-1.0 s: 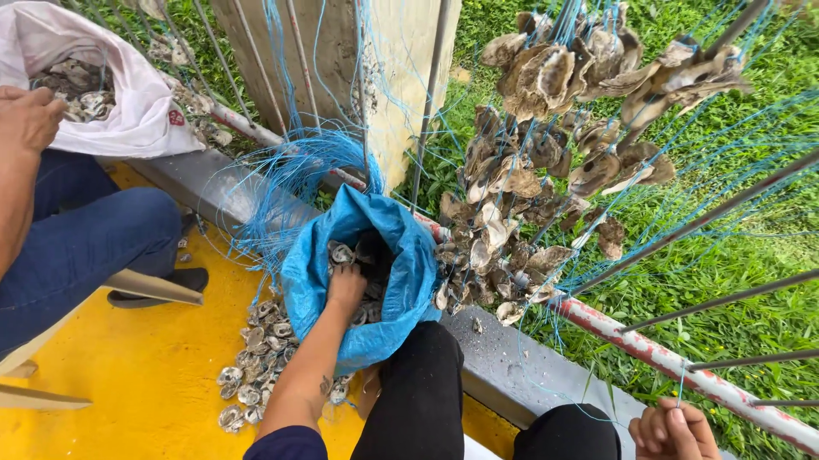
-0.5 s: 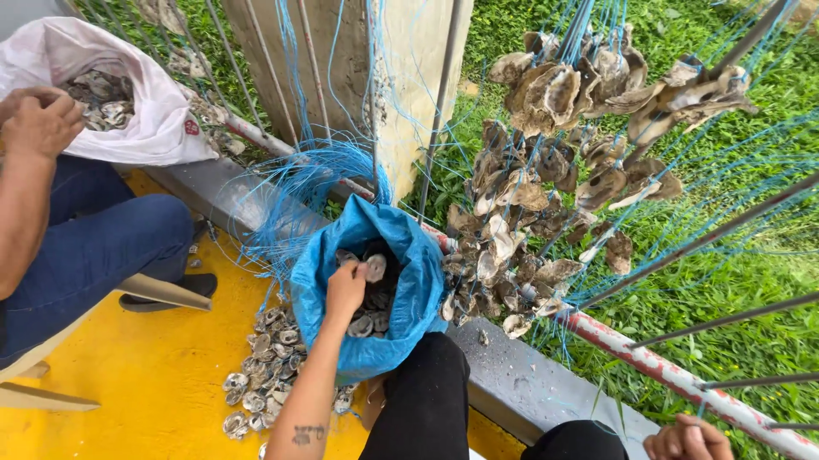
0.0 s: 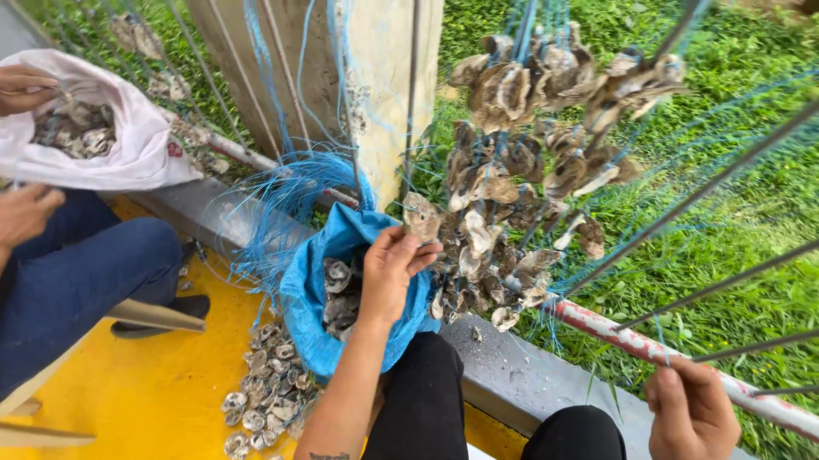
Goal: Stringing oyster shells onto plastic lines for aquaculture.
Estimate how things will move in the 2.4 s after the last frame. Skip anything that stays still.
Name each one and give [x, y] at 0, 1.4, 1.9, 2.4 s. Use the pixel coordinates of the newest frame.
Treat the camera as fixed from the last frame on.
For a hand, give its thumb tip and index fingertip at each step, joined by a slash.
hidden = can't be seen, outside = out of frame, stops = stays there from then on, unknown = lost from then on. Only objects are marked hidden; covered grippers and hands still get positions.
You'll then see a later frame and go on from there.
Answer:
flat brownish oyster shell: [421, 217] [660, 225] [684, 293] hidden
thin blue plastic line: [663, 348] [680, 267] [709, 279] [651, 291]
left hand: [410, 237]/[415, 234] [640, 260]/[634, 241] [635, 295]/[671, 276] [625, 315]/[670, 305]
right hand: [669, 374]/[664, 366] [697, 294]/[703, 285] [741, 290]/[714, 268] [666, 298]/[643, 289]

